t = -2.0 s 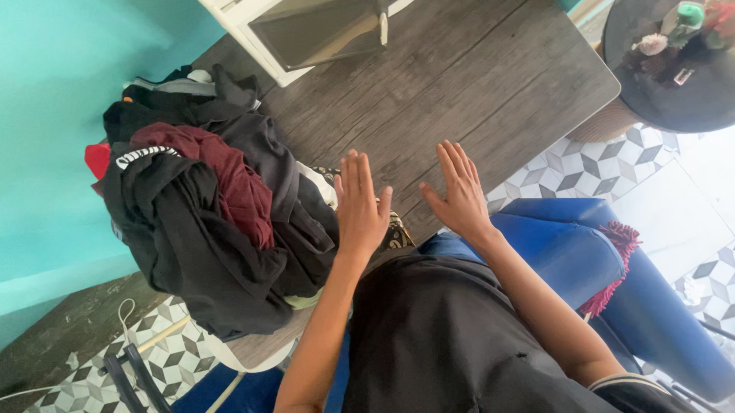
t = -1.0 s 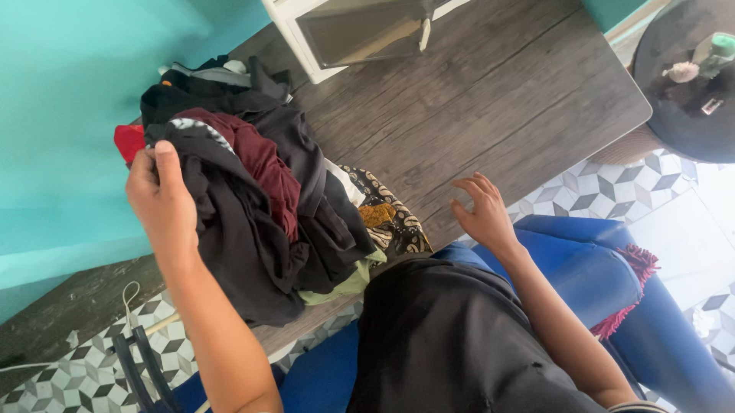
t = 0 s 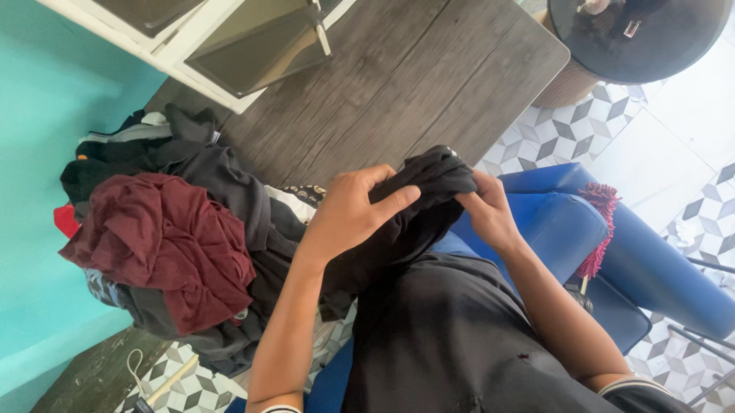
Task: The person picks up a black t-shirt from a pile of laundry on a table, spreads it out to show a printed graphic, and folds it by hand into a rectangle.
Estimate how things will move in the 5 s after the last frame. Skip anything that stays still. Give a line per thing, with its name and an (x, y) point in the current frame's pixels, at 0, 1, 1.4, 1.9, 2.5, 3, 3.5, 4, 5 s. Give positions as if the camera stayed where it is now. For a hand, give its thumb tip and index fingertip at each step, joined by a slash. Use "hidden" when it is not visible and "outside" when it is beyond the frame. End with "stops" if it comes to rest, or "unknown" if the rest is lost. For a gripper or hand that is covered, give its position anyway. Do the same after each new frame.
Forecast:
black t-shirt with portrait print: (402, 218) (437, 173) (438, 190) (422, 147) (397, 165) (400, 180) (474, 193) (535, 221) (408, 189)
left hand: (416, 196)/(400, 189) (426, 173)/(428, 177) (432, 198)/(431, 190) (345, 152)/(328, 127) (326, 159)/(325, 161) (372, 191)/(378, 168) (445, 205)/(459, 197) (495, 202)/(515, 149) (378, 176)/(391, 155)
right hand: (454, 189)/(442, 178) (459, 206)/(442, 182) (470, 169)/(462, 142) (494, 124)/(491, 122) (507, 102)/(503, 109) (430, 151)/(434, 134) (509, 177)/(487, 151) (680, 236)/(668, 237) (438, 171)/(445, 115)

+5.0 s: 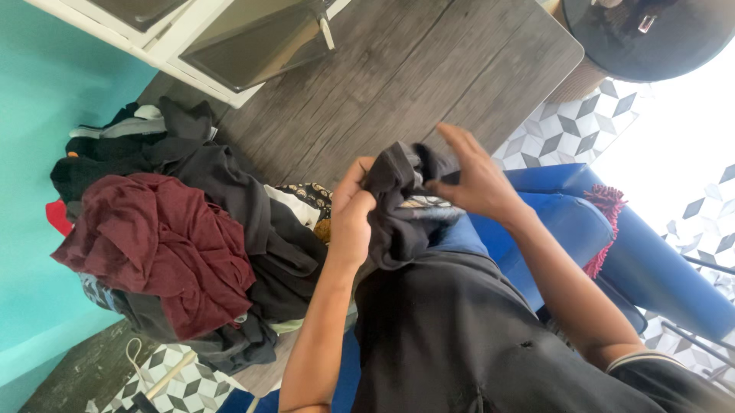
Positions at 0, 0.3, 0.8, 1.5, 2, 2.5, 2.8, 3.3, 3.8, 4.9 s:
black t-shirt with portrait print: (404, 206) (398, 202) (441, 136) (409, 120) (400, 99) (396, 115) (393, 121) (397, 121) (405, 137) (404, 127)
left hand: (373, 197)/(387, 176) (379, 191)/(378, 172) (346, 133)/(341, 135) (318, 85)/(309, 89) (386, 135)/(371, 129) (438, 194)/(426, 197) (424, 203)/(426, 202) (428, 196)/(440, 197) (394, 243)/(396, 250) (373, 224)/(364, 226)
right hand: (435, 186)/(444, 129) (442, 188)/(437, 174) (552, 60)/(560, 63) outside/(444, 4) (489, 104)/(482, 99) (474, 175)/(472, 174) (471, 185)/(472, 176) (463, 181)/(459, 186) (521, 174)/(516, 178) (518, 143)/(528, 128)

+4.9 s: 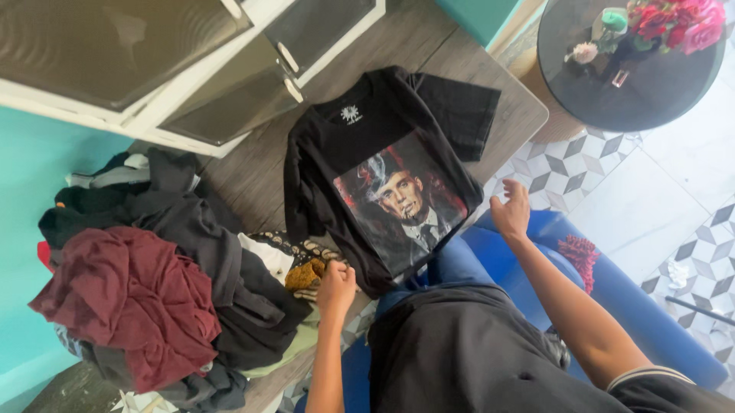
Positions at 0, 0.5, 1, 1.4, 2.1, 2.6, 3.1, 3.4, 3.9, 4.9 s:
black t-shirt with portrait print: (385, 178) (394, 169) (407, 164) (407, 159) (395, 173) (399, 170) (401, 174) (399, 173) (405, 160) (396, 161)
left hand: (350, 271)/(343, 272) (398, 181)/(387, 172) (378, 154)/(352, 141) (369, 138)/(349, 125) (298, 217)/(281, 220) (270, 210)/(239, 207) (300, 178)/(292, 180) (271, 167)/(262, 165) (308, 126)/(294, 118) (355, 152)/(333, 135)
right hand: (495, 197)/(505, 183) (485, 134)/(487, 111) (470, 103)/(473, 74) (469, 77)/(471, 47) (434, 173)/(425, 149) (429, 182)/(426, 157) (426, 185)/(425, 159) (429, 181)/(426, 155) (401, 50)/(399, 40) (392, 122)/(388, 94)

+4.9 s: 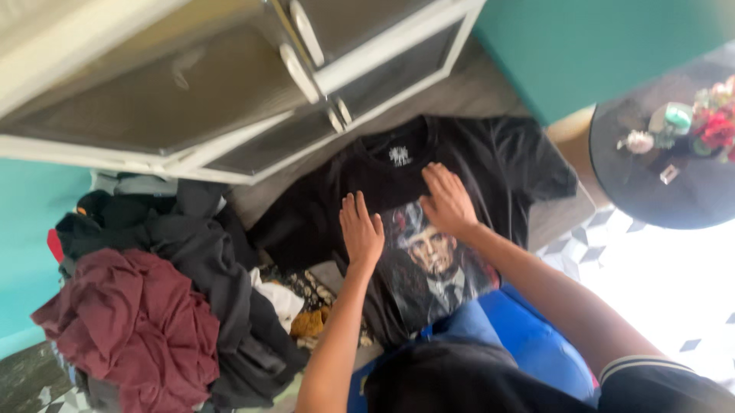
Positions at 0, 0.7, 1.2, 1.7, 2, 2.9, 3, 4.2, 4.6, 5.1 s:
left hand: (377, 214)/(359, 193) (336, 265)/(319, 249) (315, 263)/(291, 248) (313, 263)/(285, 250) (379, 280)/(361, 256) (360, 322)/(353, 314) (352, 321)/(353, 321) (357, 296)/(343, 281) (378, 212)/(353, 192) (373, 178)/(342, 165)
right hand: (423, 199)/(427, 170) (415, 279)/(420, 252) (403, 291)/(407, 261) (427, 300)/(433, 272) (421, 307)/(425, 279) (533, 276)/(534, 276) (553, 272)/(555, 270) (542, 269)/(556, 256) (518, 189)/(536, 162) (510, 124)/(524, 96)

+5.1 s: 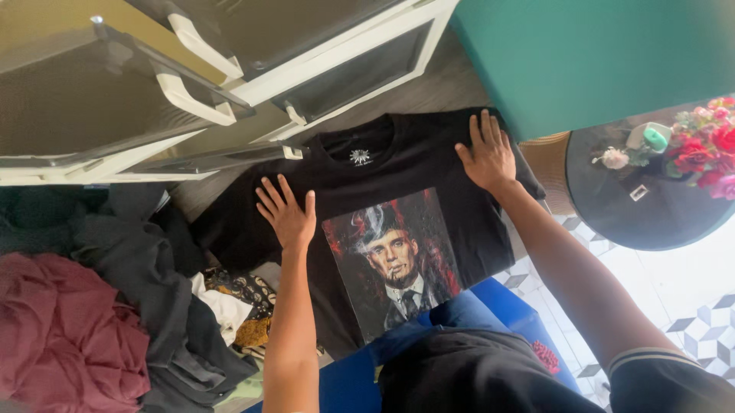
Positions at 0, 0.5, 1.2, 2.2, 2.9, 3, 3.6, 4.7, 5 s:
left hand: (309, 192)/(277, 176) (395, 218)/(373, 192) (379, 240)/(360, 214) (411, 257)/(403, 232) (340, 273)/(319, 254) (344, 273)/(327, 252) (281, 286)/(257, 268) (291, 211)/(269, 185) (246, 196)/(220, 173)
right hand: (457, 144)/(474, 115) (393, 223)/(398, 187) (482, 195)/(502, 162) (417, 247)/(416, 220) (378, 248)/(377, 221) (353, 260)/(352, 234) (343, 278)/(342, 249) (336, 278)/(335, 251) (335, 276)/(336, 249)

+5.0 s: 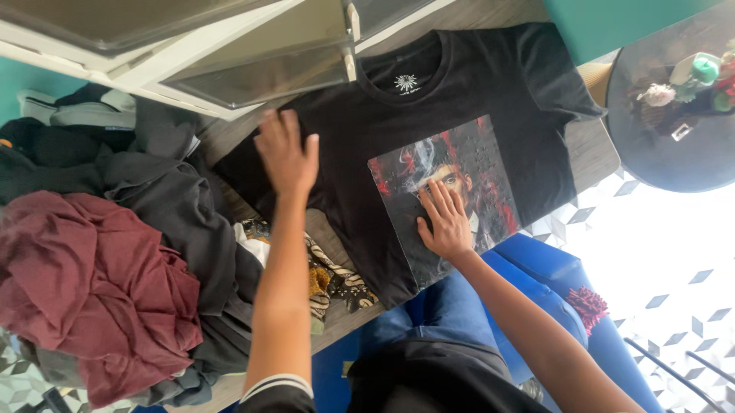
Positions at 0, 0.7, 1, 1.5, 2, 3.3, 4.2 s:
black t-shirt with portrait print: (431, 158) (431, 158) (431, 158) (431, 158) (431, 158) (415, 170) (406, 175)
left hand: (314, 138)/(287, 111) (415, 243)/(400, 214) (361, 240)/(337, 218) (407, 262)/(393, 234) (440, 246)/(429, 217) (431, 206)/(413, 190) (485, 182)/(465, 169)
right hand: (420, 219)/(422, 189) (423, 223)/(426, 192) (428, 221)/(433, 190) (540, 216)/(571, 193) (440, 238)/(446, 206) (593, 104)/(592, 103) (514, 139)/(533, 124)

